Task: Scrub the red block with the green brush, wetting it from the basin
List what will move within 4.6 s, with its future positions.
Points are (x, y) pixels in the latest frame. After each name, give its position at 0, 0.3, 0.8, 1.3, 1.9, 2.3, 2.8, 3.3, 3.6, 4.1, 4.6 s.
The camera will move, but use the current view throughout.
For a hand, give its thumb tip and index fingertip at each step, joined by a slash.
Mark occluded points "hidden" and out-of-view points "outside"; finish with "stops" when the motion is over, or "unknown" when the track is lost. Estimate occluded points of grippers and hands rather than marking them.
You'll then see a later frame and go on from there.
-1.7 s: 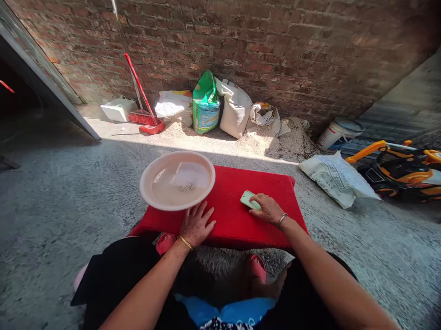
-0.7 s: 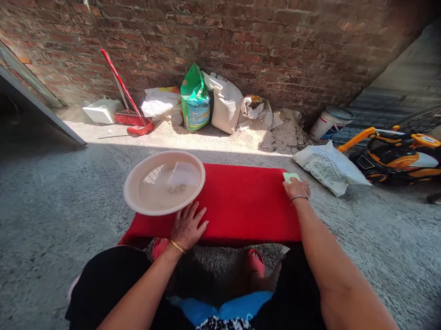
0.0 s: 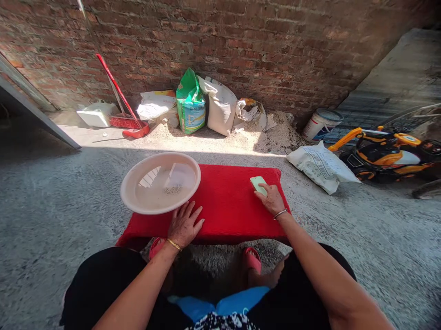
light green scrub brush: (259, 185) (262, 201) (246, 212) (269, 224) (286, 234) (292, 230) (230, 213) (228, 218) (236, 219) (191, 225) (199, 228)
left hand: (201, 220)/(202, 208) (201, 219)/(202, 208) (201, 219)/(201, 208) (202, 218)/(202, 208) (202, 218)/(202, 208) (203, 218)/(203, 208) (202, 219)/(203, 208) (197, 217)/(200, 208) (188, 224)/(193, 219) (171, 226)/(175, 222) (153, 226)/(156, 221)
right hand: (256, 193)/(258, 186) (261, 211)/(262, 202) (244, 221)/(247, 211) (267, 230)/(272, 222) (284, 240)/(291, 233) (286, 233)/(295, 231) (227, 224)/(233, 216) (224, 229)/(231, 220) (233, 229)/(241, 221) (187, 239)/(197, 227) (196, 241)/(203, 230)

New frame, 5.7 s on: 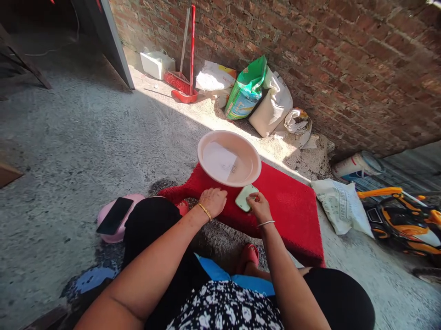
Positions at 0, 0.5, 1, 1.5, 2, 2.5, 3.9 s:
light green scrub brush: (247, 197) (244, 196) (242, 195) (238, 191) (245, 193) (277, 209) (313, 237)
left hand: (225, 198)/(224, 199) (223, 177)/(225, 186) (221, 173)/(223, 179) (222, 171)/(223, 177) (222, 173)/(220, 181) (226, 175)/(223, 184) (241, 198)/(238, 200)
right hand: (246, 197)/(250, 197) (241, 196)/(246, 194) (240, 194)/(246, 194) (238, 191)/(242, 189) (247, 193)/(249, 191) (276, 211)/(279, 208) (319, 239)/(317, 237)

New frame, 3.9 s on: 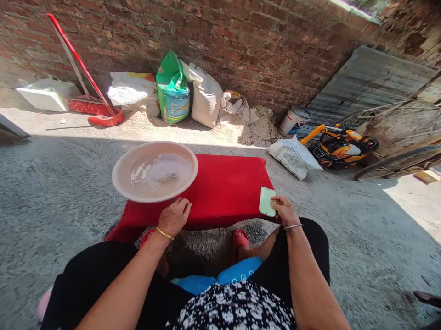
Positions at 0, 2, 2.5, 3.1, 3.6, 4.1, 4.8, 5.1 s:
light green scrub brush: (267, 202) (287, 203) (288, 205) (290, 207) (289, 207) (267, 207) (219, 185) (271, 184)
right hand: (270, 202)/(271, 200) (284, 205)/(285, 204) unknown

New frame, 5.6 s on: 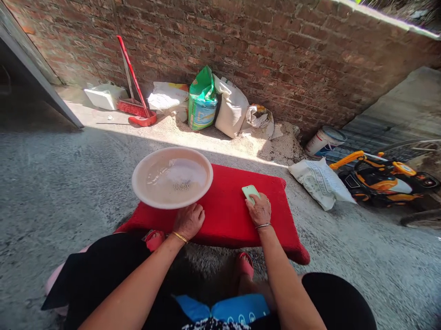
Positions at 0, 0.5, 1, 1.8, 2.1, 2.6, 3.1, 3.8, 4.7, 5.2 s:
light green scrub brush: (251, 194) (243, 194) (254, 196) (223, 194) (241, 189) (245, 182) (258, 178) (220, 166) (233, 168) (238, 167)
right hand: (247, 201)/(248, 196) (241, 200)/(243, 195) (250, 202)/(252, 199) (220, 203)/(223, 198) (236, 195)/(239, 192) (240, 187)/(243, 184) (255, 183)/(258, 179) (216, 171)/(220, 169) (231, 174)/(233, 170) (236, 174)/(238, 170)

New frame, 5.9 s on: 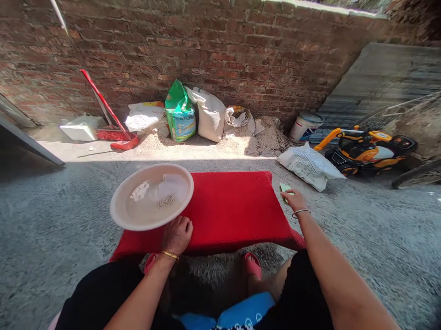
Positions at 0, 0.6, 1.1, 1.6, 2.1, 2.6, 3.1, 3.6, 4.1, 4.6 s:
light green scrub brush: (286, 192) (272, 204) (257, 216) (237, 213) (280, 211) (210, 210) (274, 203) (279, 202) (217, 229) (214, 215)
left hand: (190, 222)/(188, 226) (189, 224)/(188, 226) (232, 264)/(230, 260) (214, 278)/(214, 276) (207, 245)/(210, 242) (197, 246)/(189, 223) (198, 246)/(190, 222) (198, 245)/(190, 221) (184, 253)/(186, 232) (174, 249)/(174, 248)

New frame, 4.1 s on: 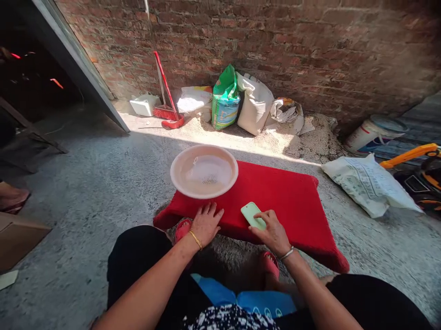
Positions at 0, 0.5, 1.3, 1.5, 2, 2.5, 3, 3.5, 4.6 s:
light green scrub brush: (254, 216) (252, 202) (226, 209) (251, 211) (243, 176) (242, 189) (259, 190) (319, 204) (313, 176)
left hand: (219, 227)/(223, 210) (213, 220)/(211, 220) (203, 216)/(201, 214) (209, 216)/(208, 216) (217, 214)/(217, 217) (219, 214)/(219, 217) (221, 213)/(221, 216) (234, 219)/(237, 208) (234, 218)/(237, 204)
right hand: (251, 226)/(253, 218) (247, 206)/(253, 203) (216, 209)/(227, 210) (243, 212)/(253, 215) (236, 179)/(243, 177) (237, 193)/(245, 190) (254, 197)/(262, 193) (316, 210)/(322, 208) (309, 181)/(315, 180)

